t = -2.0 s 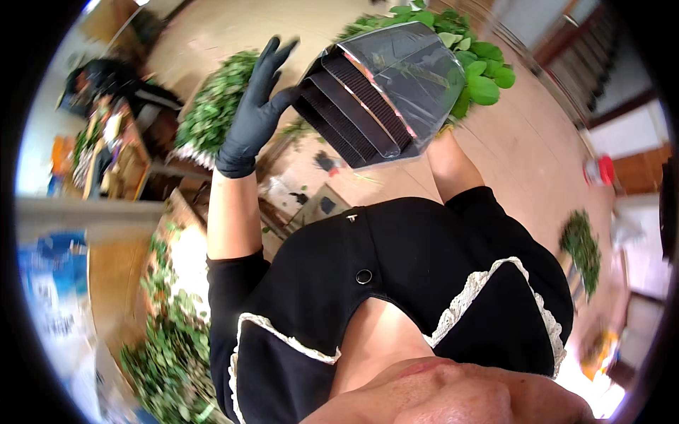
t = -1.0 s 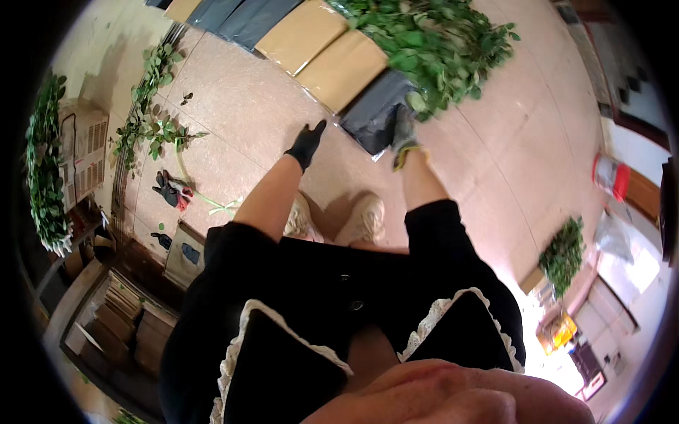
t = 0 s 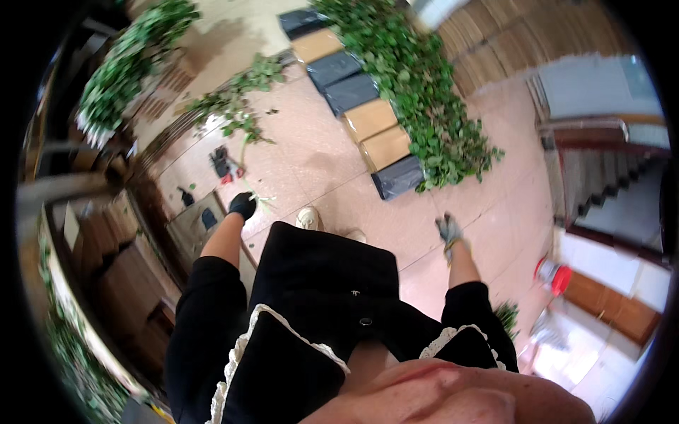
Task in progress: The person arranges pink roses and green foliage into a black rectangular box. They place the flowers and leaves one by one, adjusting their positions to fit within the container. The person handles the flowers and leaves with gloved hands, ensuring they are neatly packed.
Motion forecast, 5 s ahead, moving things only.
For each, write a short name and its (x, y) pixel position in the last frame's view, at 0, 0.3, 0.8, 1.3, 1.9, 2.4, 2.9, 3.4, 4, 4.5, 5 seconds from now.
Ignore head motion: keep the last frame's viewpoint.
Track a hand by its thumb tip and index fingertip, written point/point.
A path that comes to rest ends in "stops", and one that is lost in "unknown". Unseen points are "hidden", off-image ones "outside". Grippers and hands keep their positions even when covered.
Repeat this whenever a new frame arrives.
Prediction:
black corrugated wrapping sheet: hidden hidden hidden hidden outside hidden hidden outside (157, 407) (148, 415) (147, 420)
small brown cardboard insert: hidden hidden hidden hidden hidden hidden outside outside (111, 407) (164, 415) (164, 420)
left hand: (255, 205)/(251, 200) (207, 328)/(208, 323) outside outside outside outside outside outside/(157, 421) (178, 416)/(165, 413) outside/(157, 420) (175, 413)/(159, 410)
right hand: (433, 231)/(435, 220) (394, 242)/(393, 248) (200, 319)/(206, 309) outside outside unknown

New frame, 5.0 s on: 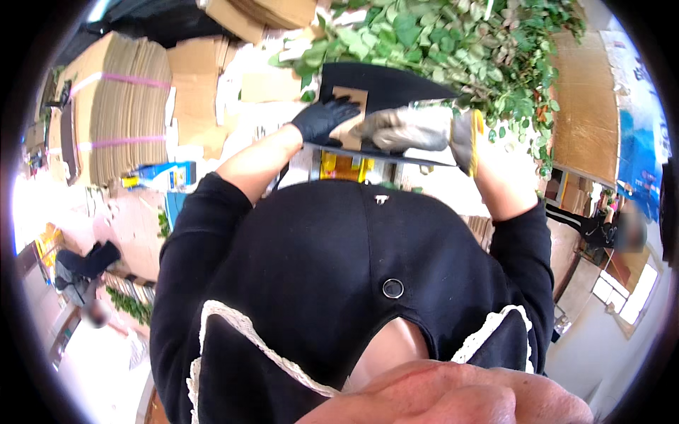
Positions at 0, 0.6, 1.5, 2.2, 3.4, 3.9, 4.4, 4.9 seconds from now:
black corrugated wrapping sheet: (382, 109) (365, 106) (374, 120) stops
bunch of pink roses with leafy stems: hidden hidden outside (474, 18) (449, 43) (461, 39) (659, 150) (592, 106)
left hand: (338, 145)/(358, 110) (371, 71)/(374, 54) (323, 104)/(328, 88) outside/(403, 14) outside/(411, 0) (412, 8)/outside (402, 57)/(406, 41) (426, 32)/(417, 33)
right hand: (377, 145)/(374, 142) (402, 72)/(406, 66) outside (449, 44)/(450, 44) (459, 49)/(451, 20) (481, 31)/outside (644, 142)/(655, 137) (603, 89)/(614, 76)

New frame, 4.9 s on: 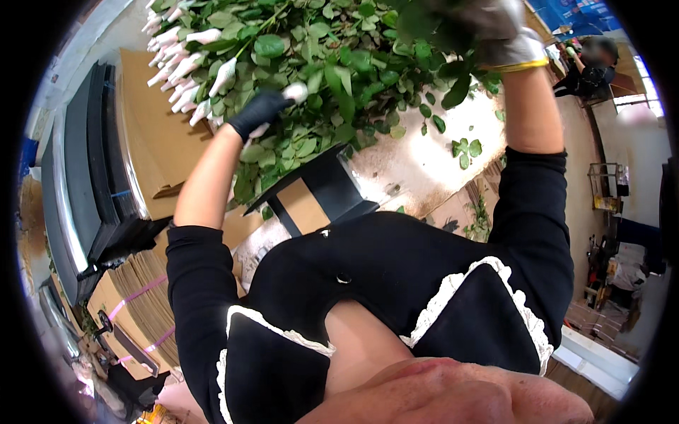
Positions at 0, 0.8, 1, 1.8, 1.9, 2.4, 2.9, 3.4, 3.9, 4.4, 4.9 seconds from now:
bunch of pink roses with leafy stems: (456, 26) (483, 54) (386, 84) (490, 81) (396, 119) (369, 156) (370, 191) (366, 218) (394, 161) (336, 100) (309, 205)
white foam net sleeve: hidden hidden hidden hidden (302, 141) (287, 238) hidden hidden hidden hidden hidden
bunch of white foam net sleeves: hidden hidden hidden hidden hidden (344, 164) (343, 202) (343, 245) (256, 294) hidden hidden
left hand: (298, 96)/(296, 99) (262, 127)/(260, 111) (262, 107)/(255, 91) (276, 75)/(278, 49) (300, 143)/(302, 110) (274, 258)/(271, 239) (255, 291)/(242, 275) (302, 282)/(309, 257) (257, 316)/(250, 288) (314, 211)/(314, 203) (305, 224)/(314, 211)
right hand: outside (477, 11)/outside (387, 90)/(376, 81) (517, 51)/outside (379, 142)/(384, 89) (365, 184)/(358, 145) (367, 200)/(346, 183) (355, 225)/(330, 203) (398, 162)/(387, 136) (372, 46)/(359, 17) (345, 200)/(326, 185)

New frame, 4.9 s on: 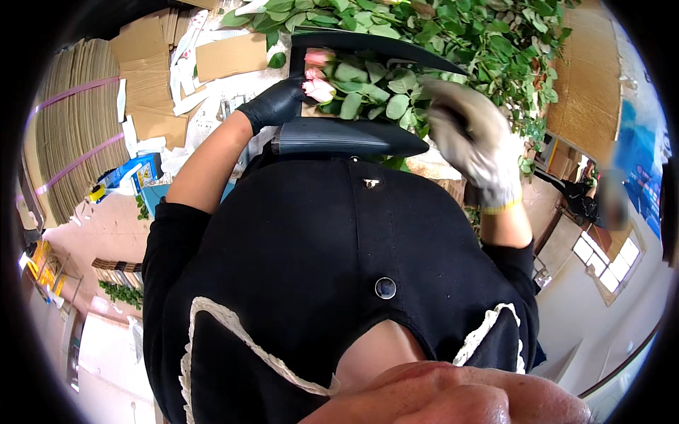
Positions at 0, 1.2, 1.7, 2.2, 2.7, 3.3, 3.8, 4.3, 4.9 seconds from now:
small brown cardboard insert: (316, 79) (316, 62) (316, 62) (316, 62) hidden hidden hidden hidden hidden
bunch of pink roses with leafy stems: (369, 87) (346, 105) (364, 102) (372, 101) (365, 101) (358, 104) (350, 104) (372, 97) (357, 99)
single pink rose: hidden (328, 70) (354, 35) outside outside (338, 66) (322, 63) hidden hidden
single pink rose: hidden hidden hidden hidden hidden hidden hidden outside (321, 53)
left hand: (303, 101)/(324, 94) (312, 117)/(326, 91) (314, 104)/(322, 85) (310, 100)/(322, 73) (313, 96)/(323, 73) (317, 98)/(329, 75) (318, 96)/(323, 78) (322, 84)/(332, 62) (322, 77)/(323, 63)
right hand: (417, 116)/(413, 85) (337, 76)/(336, 71) (408, 101)/(416, 92) (454, 36)/(454, 28) (475, 32)/(474, 16) (390, 83)/(380, 65) (374, 85)/(349, 64) outside (351, 68)/(341, 51)

